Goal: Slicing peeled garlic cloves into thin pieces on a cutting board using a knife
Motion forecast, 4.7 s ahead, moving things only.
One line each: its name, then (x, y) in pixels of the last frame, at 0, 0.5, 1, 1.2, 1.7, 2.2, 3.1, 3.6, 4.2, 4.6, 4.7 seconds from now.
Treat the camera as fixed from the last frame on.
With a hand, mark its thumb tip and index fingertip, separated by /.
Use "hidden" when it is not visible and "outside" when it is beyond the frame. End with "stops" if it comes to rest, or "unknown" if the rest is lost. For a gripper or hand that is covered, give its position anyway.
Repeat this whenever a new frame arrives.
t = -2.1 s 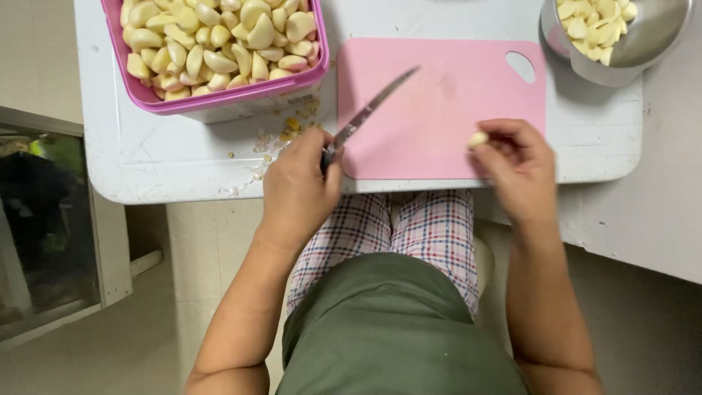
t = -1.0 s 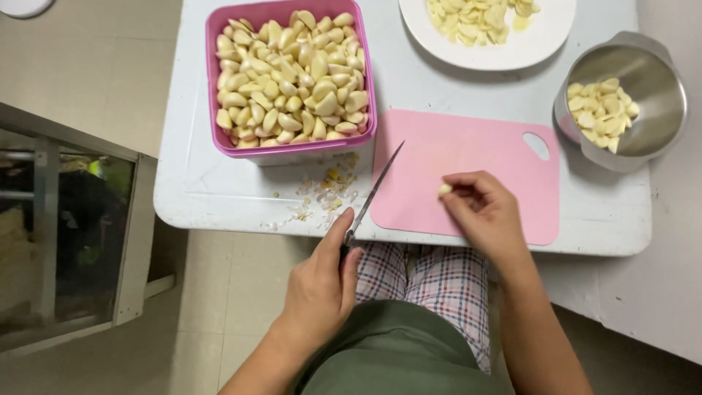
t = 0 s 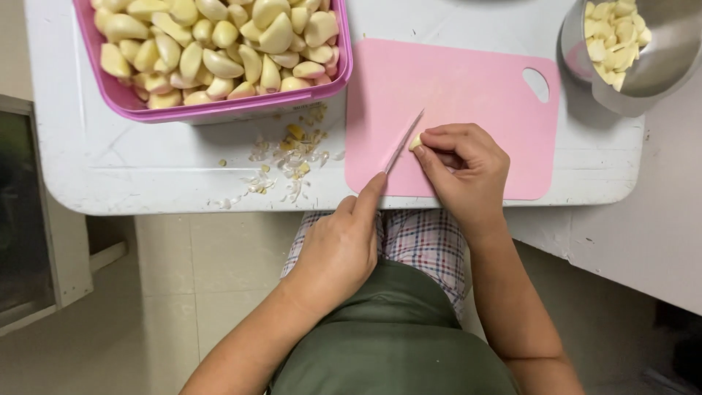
small kitchen knife with dark handle: (397, 154) (399, 169) (399, 172) (400, 168) (397, 166) (399, 159) (398, 174) (396, 172) (398, 161) (400, 163) (400, 166)
left hand: (365, 221)/(381, 175) (366, 243)/(382, 191) (363, 244)/(383, 192) (363, 243)/(384, 190) (361, 241)/(381, 188) (364, 233)/(384, 179) (356, 256)/(381, 195) (352, 250)/(379, 192) (359, 237)/(383, 182) stops

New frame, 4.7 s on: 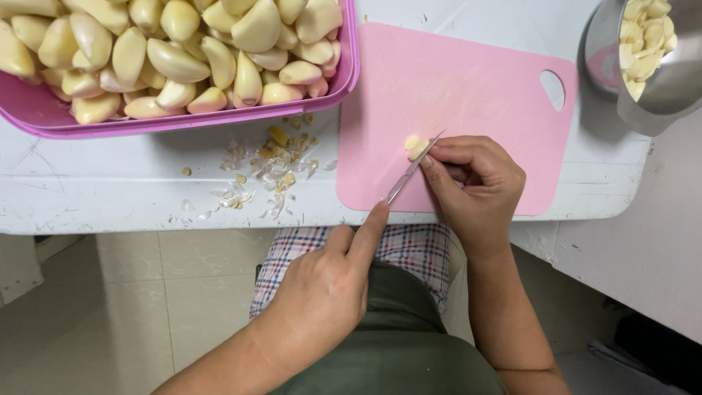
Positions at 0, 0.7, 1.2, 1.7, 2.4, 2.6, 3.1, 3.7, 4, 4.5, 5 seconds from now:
small kitchen knife with dark handle: (401, 182) (397, 180) (393, 179) (400, 175) (402, 174) (397, 179) (396, 178) (395, 169) (404, 174) stops
left hand: (355, 264)/(382, 205) (348, 263)/(378, 203) (344, 260)/(373, 200) (351, 258)/(379, 199) (355, 254)/(382, 197) (349, 261)/(375, 203) (347, 261)/(375, 201) (351, 247)/(375, 190) (357, 257)/(382, 196) (351, 258)/(379, 198) (349, 257)/(378, 197)

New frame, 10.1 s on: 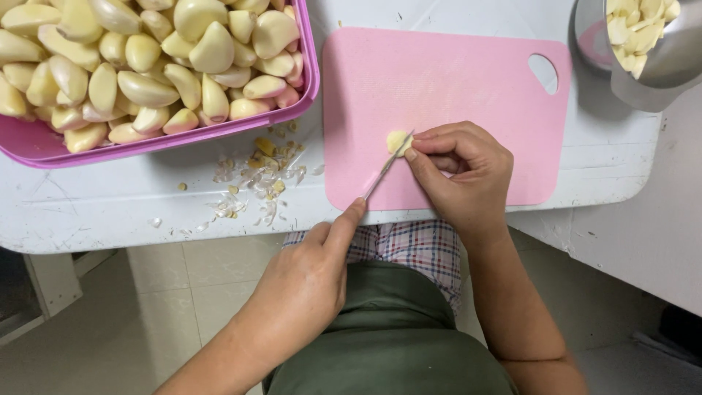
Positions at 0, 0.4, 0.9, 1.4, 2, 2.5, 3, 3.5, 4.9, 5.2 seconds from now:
peeled garlic clove: (407, 146) (408, 146) (408, 146) (408, 147) (406, 146) (408, 146) (409, 147) (408, 146) (405, 151) (424, 147)
left hand: (335, 260)/(359, 201) (342, 257)/(365, 196) (338, 262)/(362, 202) (342, 255)/(367, 195) (341, 243)/(362, 194) (339, 260)/(363, 201) (336, 265)/(359, 203) (338, 259)/(360, 201) (336, 242)/(361, 190) (343, 235)/(364, 194)
right hand: (409, 147)/(415, 147) (411, 147)/(417, 147) (408, 146)/(414, 149) (410, 147)/(416, 149) (409, 147)/(416, 148) (410, 147)/(416, 149) (410, 147)/(417, 149) (411, 146)/(415, 147) (397, 157)/(414, 144) (420, 153)/(433, 140)

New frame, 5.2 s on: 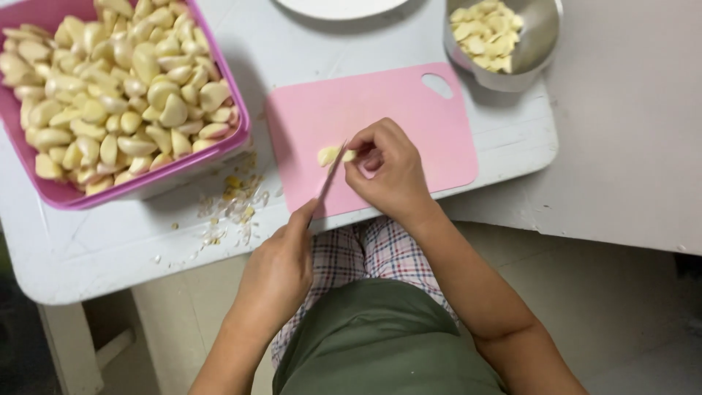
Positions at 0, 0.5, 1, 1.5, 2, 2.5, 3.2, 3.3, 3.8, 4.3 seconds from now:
small kitchen knife with dark handle: (328, 181) (319, 193) (318, 192) (306, 205) (309, 209) (308, 215) (293, 223) (283, 215) (312, 194) (337, 198)
peeled garlic clove: hidden hidden hidden hidden hidden hidden (231, 133) (257, 142) (348, 174) (356, 171)
left hand: (305, 239)/(316, 204) (304, 243)/(305, 218) (301, 239)/(304, 214) (286, 259)/(290, 232) (298, 256)/(296, 224) (297, 251)/(293, 220) (281, 261)/(280, 229) (270, 260)/(272, 228) (297, 247)/(299, 214) (321, 245)/(327, 216)
right hand: (349, 162)/(352, 148) (438, 75)/(453, 58) (334, 177)/(336, 172) (339, 149)/(339, 143) (347, 93)/(354, 120) (177, 133)/(146, 92) (231, 140)/(230, 109) (259, 148)/(255, 117) (349, 188)/(357, 157) (358, 178)/(362, 163)

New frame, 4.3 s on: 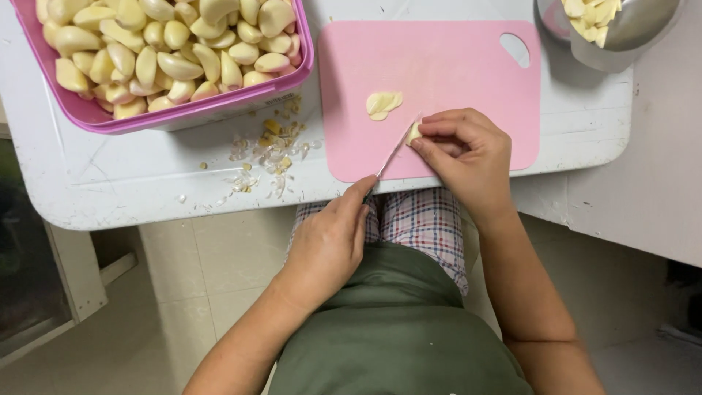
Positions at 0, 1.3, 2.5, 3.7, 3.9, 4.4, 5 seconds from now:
right hand: (414, 141)/(422, 125) (413, 139)/(425, 118) (435, 131)/(432, 130) (422, 138)/(427, 132) (418, 133)/(421, 127) (412, 134)/(421, 122) (411, 133)/(421, 122)

